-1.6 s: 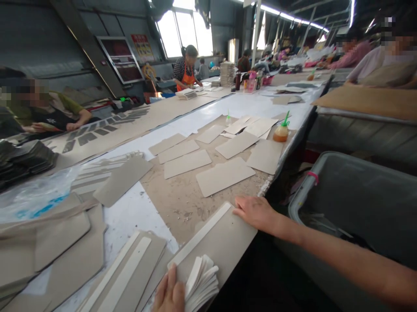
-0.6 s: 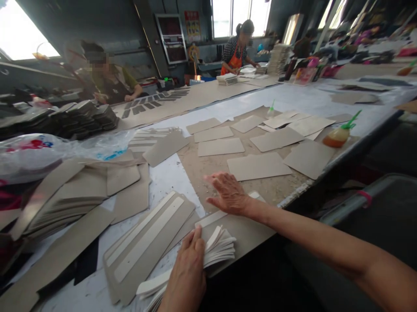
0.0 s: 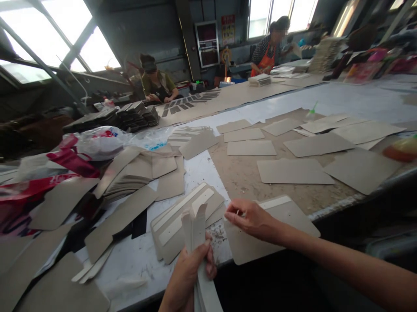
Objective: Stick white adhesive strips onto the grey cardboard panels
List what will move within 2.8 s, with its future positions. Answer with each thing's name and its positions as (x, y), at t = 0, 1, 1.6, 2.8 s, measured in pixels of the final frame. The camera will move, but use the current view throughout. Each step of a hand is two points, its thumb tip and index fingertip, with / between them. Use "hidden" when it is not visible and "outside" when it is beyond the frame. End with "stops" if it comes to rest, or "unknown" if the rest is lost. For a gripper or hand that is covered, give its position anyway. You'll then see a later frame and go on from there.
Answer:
bundle of white strips: (199, 256) (217, 285) (235, 282) (254, 281)
wide white adhesive strip: hidden hidden (255, 251) (256, 224)
left hand: (213, 240)/(211, 240) (233, 286)/(228, 276) (246, 294)/(238, 274) (239, 268)/(250, 271)
right hand: (228, 214)/(229, 217) (223, 265)/(234, 275) (257, 259)/(256, 267) (247, 225)/(250, 224)

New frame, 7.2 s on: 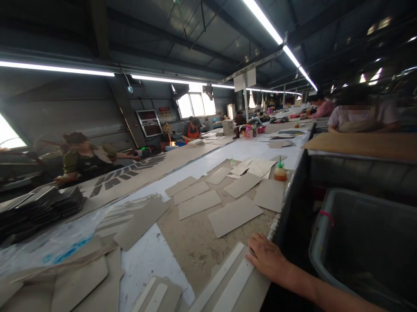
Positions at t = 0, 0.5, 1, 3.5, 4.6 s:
grey cardboard panel: (235, 288) (227, 291) outside outside outside
grey cardboard panel: (235, 216) (235, 216) (235, 216) (229, 261) (208, 302)
narrow white adhesive strip: (218, 277) (214, 274) (194, 297) outside outside
wide white adhesive strip: (235, 288) (228, 291) outside outside outside
right hand: (251, 253)/(251, 253) (245, 249)/(247, 250) (227, 259)/(228, 257) (228, 299)/(227, 307) outside

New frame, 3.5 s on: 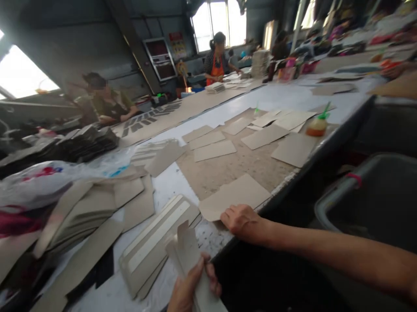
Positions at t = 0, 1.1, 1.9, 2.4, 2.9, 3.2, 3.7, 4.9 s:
bundle of white strips: (192, 269) (210, 280) (223, 285) (217, 254) (220, 259) (216, 247) (212, 243) (212, 242)
grey cardboard panel: (235, 197) (209, 222) (209, 222) (224, 211) (232, 211) stops
narrow white adhesive strip: hidden hidden (214, 227) (252, 194) (265, 191) (228, 194) (222, 204) (225, 200)
left hand: (203, 258)/(206, 260) (210, 281)/(214, 278) (220, 287)/(224, 271) (197, 270)/(205, 242) (202, 267)/(209, 244) (201, 257)/(209, 239) (198, 252)/(207, 236) (198, 250)/(207, 242)
right hand: (229, 219)/(227, 223) (195, 256)/(197, 252) (215, 213)/(220, 218) (252, 193)/(256, 199) (253, 184)/(257, 189) (213, 205)/(217, 206) (203, 214)/(208, 214) (211, 207)/(215, 203)

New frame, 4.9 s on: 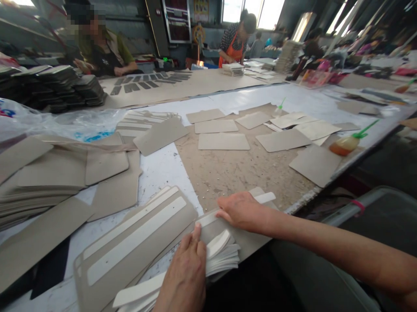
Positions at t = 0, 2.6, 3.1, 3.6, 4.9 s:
bundle of white strips: (212, 262) hidden hidden (215, 254) (195, 266)
grey cardboard panel: (241, 229) (241, 229) (241, 229) (241, 229) (243, 239)
narrow white adhesive strip: (236, 209) (226, 208) (227, 207) (230, 208) (233, 212)
right hand: (217, 215)/(221, 209) (257, 194)/(258, 192) (257, 192)/(264, 188) (263, 193)/(267, 191) (263, 195)/(266, 193)

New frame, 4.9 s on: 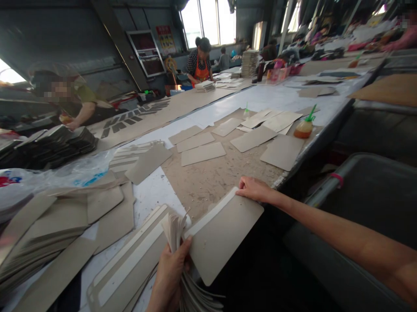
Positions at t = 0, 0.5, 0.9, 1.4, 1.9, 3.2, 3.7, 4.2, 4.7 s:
bundle of white strips: (181, 264) (171, 256) (149, 275) (143, 307) outside outside outside outside outside
grey cardboard panel: (223, 234) (218, 238) (206, 246) (204, 260) (192, 267) (180, 253) stops
narrow white adhesive strip: (211, 213) (208, 215) (197, 223) (195, 233) (181, 244) (167, 240) stops
left hand: (192, 235)/(185, 246) (186, 243)/(179, 261) (169, 256)/(166, 253) (153, 278)/(157, 270) (131, 302)/(137, 287) outside outside outside outside
right hand: (239, 192)/(242, 189) (240, 190)/(239, 187) (231, 196)/(229, 199) (223, 206)/(228, 207) (204, 218)/(214, 218) outside outside outside outside

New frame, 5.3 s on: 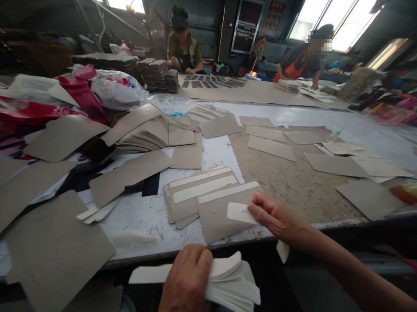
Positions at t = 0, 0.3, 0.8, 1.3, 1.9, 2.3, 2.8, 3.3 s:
bundle of white strips: (218, 277) (221, 254) stops
wide white adhesive strip: (255, 217) (231, 217) (234, 209) (236, 204) (248, 212) (235, 210) stops
left hand: (207, 265)/(214, 264) (207, 246)/(218, 237) (209, 245)/(217, 238) (212, 245)/(218, 240) (206, 247)/(218, 237) (208, 246)/(218, 239) (210, 246)/(217, 245) (206, 247)/(217, 243)
right hand: (250, 206)/(257, 217) (217, 212)/(222, 213) (216, 210)/(220, 211) (225, 202)/(229, 204) (233, 210)/(236, 210) (217, 210)/(221, 208) stops

